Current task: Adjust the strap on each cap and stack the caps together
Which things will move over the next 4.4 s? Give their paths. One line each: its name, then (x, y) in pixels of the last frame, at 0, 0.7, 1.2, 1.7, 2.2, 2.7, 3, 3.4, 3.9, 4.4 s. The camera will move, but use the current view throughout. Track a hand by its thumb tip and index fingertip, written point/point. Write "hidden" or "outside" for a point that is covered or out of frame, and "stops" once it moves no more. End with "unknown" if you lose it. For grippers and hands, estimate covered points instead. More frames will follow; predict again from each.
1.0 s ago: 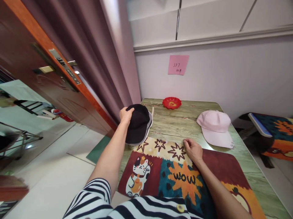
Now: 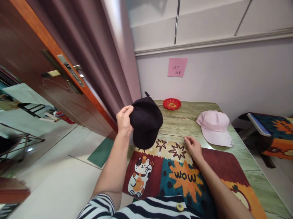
black baseball cap: (146, 121) (179, 117) (175, 136) (181, 139) (177, 136) stops
left hand: (133, 107)/(132, 107) (165, 122)/(166, 121) (163, 150)/(168, 146) (181, 138)/(186, 130) (173, 132)/(172, 131) (180, 131)/(178, 131) (181, 135)/(181, 130) (179, 134)/(180, 130) (178, 131)/(176, 125) (178, 132)/(177, 127)
right hand: (184, 137)/(184, 138) (191, 125)/(192, 120) (192, 142)/(188, 139) (191, 139)/(186, 139) (190, 134)/(189, 134) (180, 130)/(181, 136) (182, 129)/(183, 136) (183, 129)/(183, 132) (191, 124)/(188, 126) (184, 129)/(182, 132)

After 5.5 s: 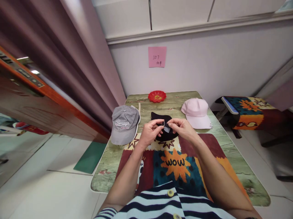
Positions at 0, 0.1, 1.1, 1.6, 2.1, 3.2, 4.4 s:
left hand: (164, 127)/(164, 121) (164, 127)/(164, 122) (163, 125)/(160, 128) (159, 124)/(155, 128) (162, 127)/(162, 122) stops
right hand: (168, 124)/(167, 126) (168, 125)/(167, 127) (167, 122)/(165, 124) (163, 129)/(163, 124) (166, 129)/(162, 124) (166, 127)/(162, 124) (165, 121)/(169, 125)

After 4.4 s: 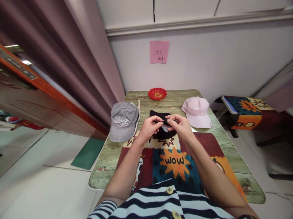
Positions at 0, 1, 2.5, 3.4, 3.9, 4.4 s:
left hand: (165, 123)/(162, 122) (166, 125)/(164, 120) (162, 125)/(163, 123) (153, 125)/(154, 124) (162, 124)/(163, 120) (162, 125)/(163, 120)
right hand: (166, 120)/(170, 123) (168, 121)/(169, 122) (163, 126)/(162, 120) (165, 126)/(163, 123) (165, 125)/(162, 120) (167, 124)/(166, 122)

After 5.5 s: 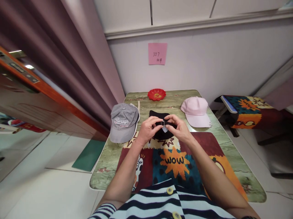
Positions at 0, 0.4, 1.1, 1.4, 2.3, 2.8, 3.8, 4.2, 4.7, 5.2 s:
black baseball cap: (162, 125) (162, 125) (161, 125) (161, 125) (162, 126) (161, 125) (161, 125) (161, 125) (163, 131) (164, 141)
left hand: (162, 126)/(163, 122) (161, 126)/(158, 123) (159, 126)/(157, 127) (159, 126)/(158, 126) (162, 126)/(161, 126) (160, 124)/(160, 124) (157, 124)/(156, 126) (148, 128)/(154, 121) (139, 110)/(144, 107) (145, 120)/(153, 118)
right hand: (166, 126)/(164, 120) (164, 125)/(162, 122) (161, 127)/(160, 123) (160, 127)/(159, 123) (162, 127)/(161, 123) (166, 124)/(165, 123) (169, 125)/(170, 129) (181, 129)/(172, 119) (180, 114)/(176, 111) (186, 121)/(173, 120)

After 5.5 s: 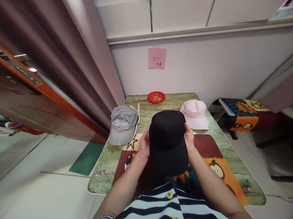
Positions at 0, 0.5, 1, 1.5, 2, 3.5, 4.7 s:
black baseball cap: (168, 141) (158, 126) (200, 92) (195, 109) hidden (198, 114) (198, 114)
gray "Always" baseball cap: (123, 125) (123, 125) (123, 125) (123, 125) (123, 125) (123, 125) (127, 120)
left hand: (148, 128)/(159, 127) (145, 121)/(154, 119) (162, 139)/(161, 139) (162, 139)/(161, 139) (161, 139)/(161, 139) (163, 143)/(163, 143) (119, 109)/(120, 109)
right hand: (184, 122)/(175, 120) (174, 134)/(171, 132) (206, 108)/(205, 105) (207, 118)/(207, 117) unknown

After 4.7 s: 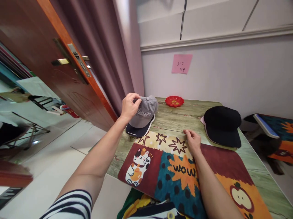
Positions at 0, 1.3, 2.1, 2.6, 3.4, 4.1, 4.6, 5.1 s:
gray "Always" baseball cap: (144, 111) (174, 128) (177, 136) (176, 135) (182, 125) (179, 129) (179, 128) (178, 125)
left hand: (140, 100)/(141, 101) (163, 125)/(166, 123) (165, 125)/(172, 124) (161, 123)/(167, 121) (169, 124)/(168, 121) (177, 125)/(171, 128) (171, 125)/(171, 121) (174, 118)/(174, 118)
right hand: (186, 130)/(184, 132) (188, 127)/(186, 124) (195, 130)/(191, 127) (191, 132)/(195, 135) (195, 126)/(194, 123) (188, 129)/(187, 128) (185, 120)/(186, 128) (186, 118)/(188, 117)

